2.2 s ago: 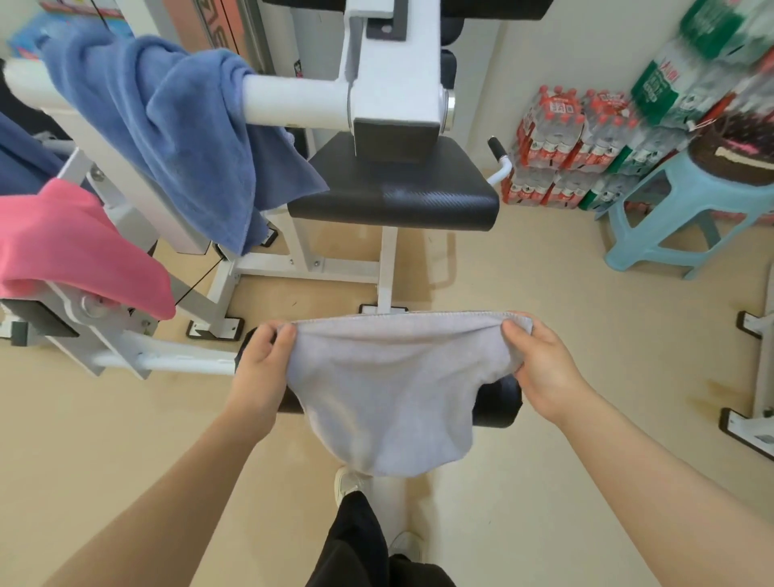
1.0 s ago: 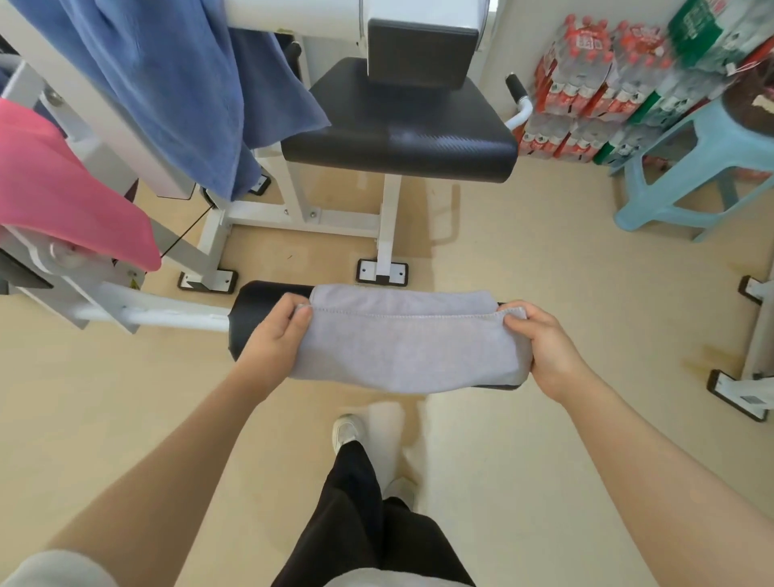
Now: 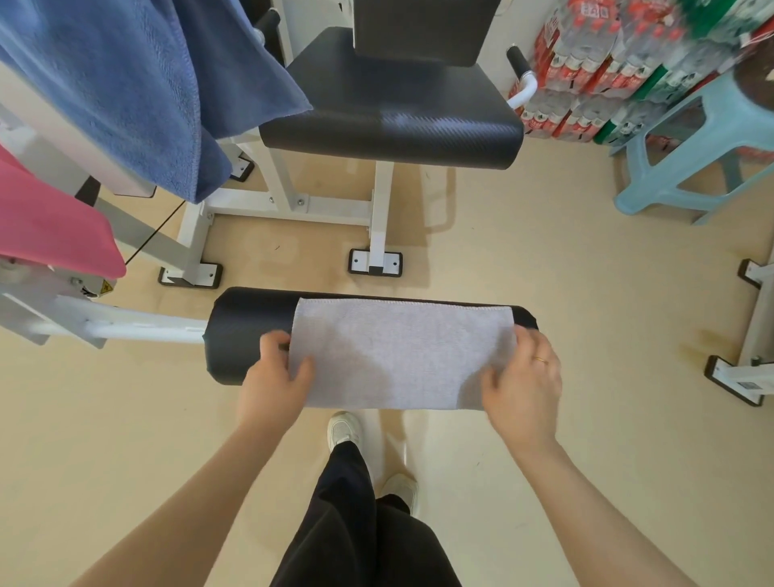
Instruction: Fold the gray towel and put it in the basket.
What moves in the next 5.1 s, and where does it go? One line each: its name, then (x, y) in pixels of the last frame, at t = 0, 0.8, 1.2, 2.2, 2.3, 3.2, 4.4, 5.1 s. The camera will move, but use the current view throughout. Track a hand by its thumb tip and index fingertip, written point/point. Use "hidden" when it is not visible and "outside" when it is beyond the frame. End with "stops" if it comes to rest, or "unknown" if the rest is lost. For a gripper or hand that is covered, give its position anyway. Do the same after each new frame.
gray towel: (402, 355) (402, 353) (399, 354) (348, 350) (346, 348) (333, 347) (765, 318) outside
left hand: (303, 362)/(292, 344) (360, 427)/(355, 327) (402, 416)/(412, 335) (298, 298)/(322, 305) (292, 285)/(317, 304) (304, 397)/(293, 325) (750, 248)/(755, 268) outside
right hand: (496, 370)/(513, 338) (501, 361)/(529, 328) (492, 362)/(500, 369) (301, 341)/(323, 316) (290, 346)/(323, 302) (353, 355)/(361, 313) outside/(758, 289) outside

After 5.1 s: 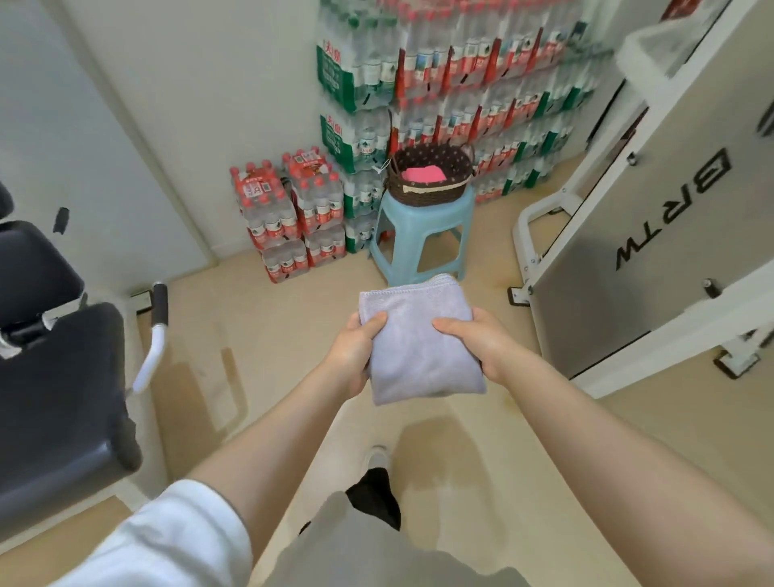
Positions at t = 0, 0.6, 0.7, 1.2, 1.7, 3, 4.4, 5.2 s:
gray towel: (420, 340) (465, 188) (471, 167) (447, 157) (427, 178) hidden hidden hidden
left hand: (386, 312)/(389, 308) (445, 167)/(442, 171) (449, 148)/(448, 153) (432, 144)/(426, 143) (410, 178)/(418, 170) (360, 356)/(348, 356) unknown
right hand: (433, 320)/(435, 314) (479, 166)/(472, 178) (486, 144)/(475, 156) (460, 148)/(455, 154) (440, 178)/(444, 180) (358, 275)/(367, 272) outside unknown

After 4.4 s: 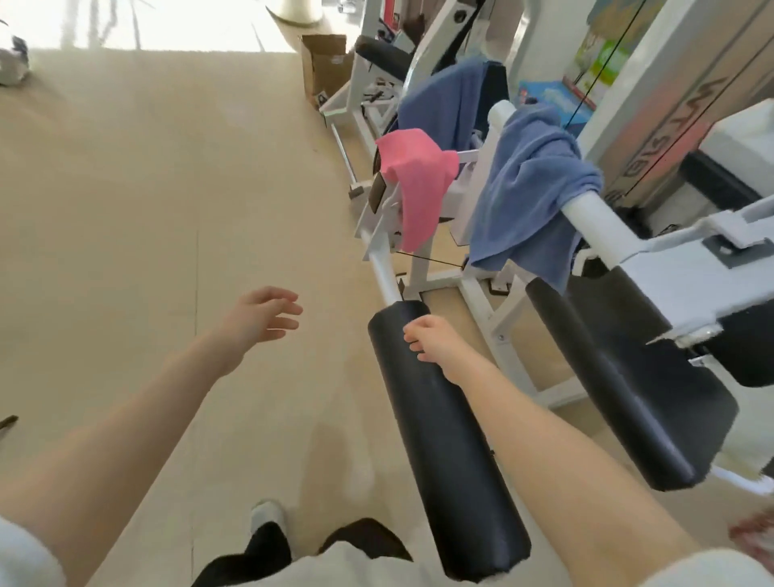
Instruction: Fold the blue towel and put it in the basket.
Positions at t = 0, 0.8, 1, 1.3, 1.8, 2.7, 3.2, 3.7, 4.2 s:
blue towel: (445, 106) (445, 106) (445, 106) (448, 104) (451, 100) (345, 124) (345, 119) (359, 105) (323, 109)
left hand: (290, 303)/(300, 300) (324, 88)/(333, 83) (328, 75)/(338, 67) (335, 60)/(345, 57) (343, 69)/(350, 66) (336, 98)/(344, 106) (346, 71)/(350, 73) (342, 72)/(333, 57) (340, 69)/(341, 72)
right hand: (410, 329)/(403, 332) (401, 96)/(397, 94) (396, 100)/(412, 101) (391, 100)/(411, 104) (409, 104)/(412, 109) (369, 53)/(360, 41) (370, 53)/(369, 52) (373, 69)/(373, 70) (355, 67)/(344, 53)

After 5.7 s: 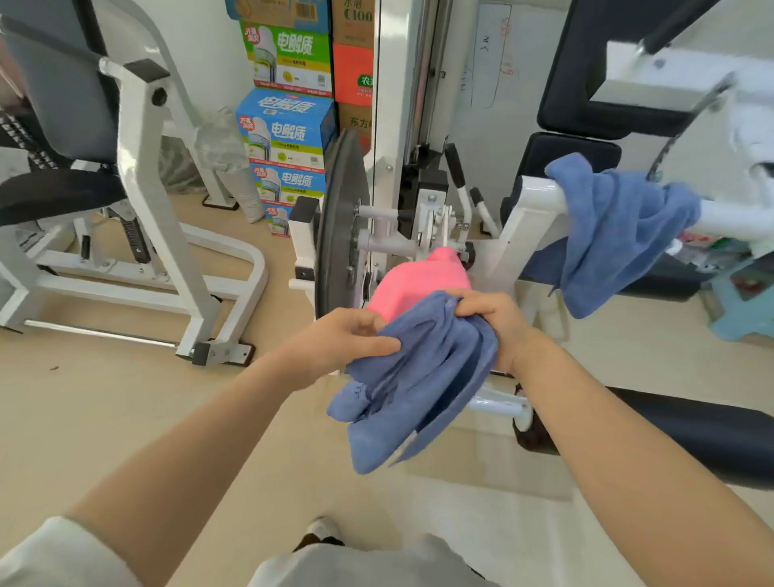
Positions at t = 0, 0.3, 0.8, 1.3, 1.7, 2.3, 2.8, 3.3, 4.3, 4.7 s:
blue towel: (417, 375) (477, 381) (572, 420) (612, 437) (585, 450) (519, 393) (564, 411) (700, 398) outside (681, 415)
left hand: (397, 344)/(385, 347) (444, 311)/(453, 317) (564, 340)/(573, 340) (605, 361)/(625, 377) (601, 380)/(621, 373) (509, 297)/(534, 304) (540, 316)/(560, 332) (649, 304)/(661, 314) (704, 332)/(702, 342) (596, 356)/(604, 367)
right hand: (443, 318)/(415, 311) (499, 318)/(491, 298) (604, 384)/(588, 359) (604, 372)/(625, 394) (579, 356)/(622, 401) (569, 422)/(574, 430) (708, 408)/(698, 418) outside outside (762, 391)/(746, 379)

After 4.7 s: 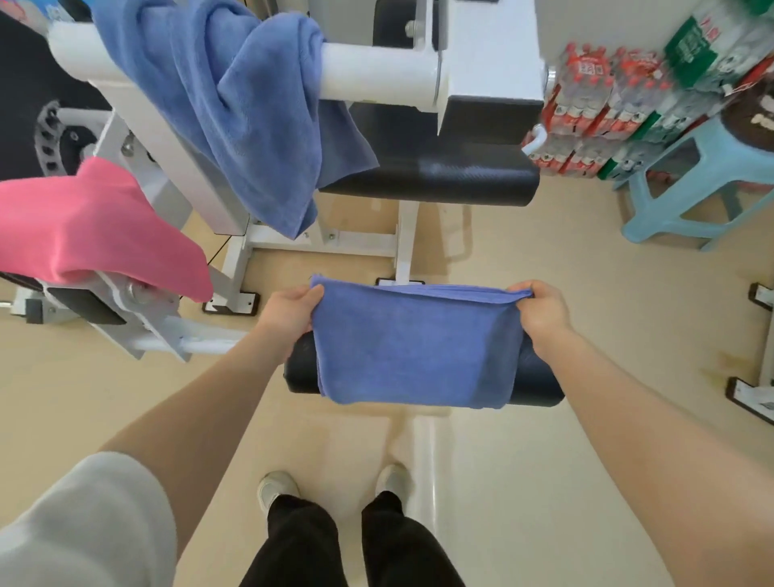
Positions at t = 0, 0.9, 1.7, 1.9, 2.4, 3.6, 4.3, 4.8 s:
blue towel: (417, 345) (412, 354) (408, 364) (412, 353) (413, 365) (435, 384) (423, 339) (420, 378)
left hand: (323, 286)/(334, 297) (336, 394)/(335, 391) (321, 402)/(316, 405) (327, 400)/(315, 393) (364, 401)/(358, 395) (358, 403)/(369, 396) (342, 340)/(348, 342) (342, 363)/(354, 359)
right hand: (526, 307)/(505, 295) (380, 366)/(358, 360) (376, 361)/(360, 365) (406, 348)/(390, 347) (487, 385)/(505, 407) (523, 407)/(514, 405) (514, 322)/(501, 328) (511, 383)/(494, 377)

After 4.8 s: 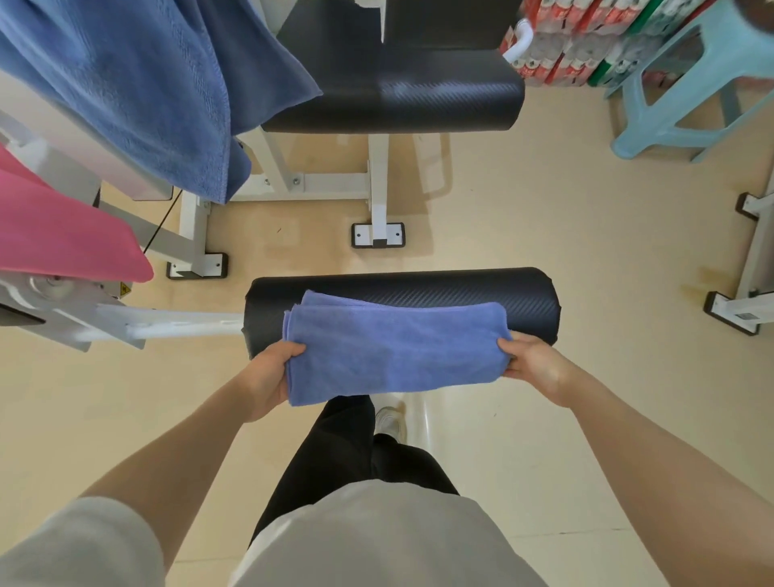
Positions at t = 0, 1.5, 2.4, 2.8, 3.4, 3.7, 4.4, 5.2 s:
blue towel: (397, 347) (403, 324) (398, 325) (402, 327) (356, 334) (341, 336) (344, 334) outside
left hand: (310, 339)/(323, 331) (310, 283)/(310, 287) (318, 367)/(356, 321) (381, 366)/(393, 317) (364, 335)/(379, 307) (278, 311)/(293, 318) (295, 279)/(304, 304) outside
right hand: (495, 339)/(478, 334) (499, 286)/(499, 287) (476, 328)/(498, 288) (494, 324)/(503, 337) (377, 345)/(369, 314) (314, 338)/(321, 301) (371, 314)/(367, 306) outside

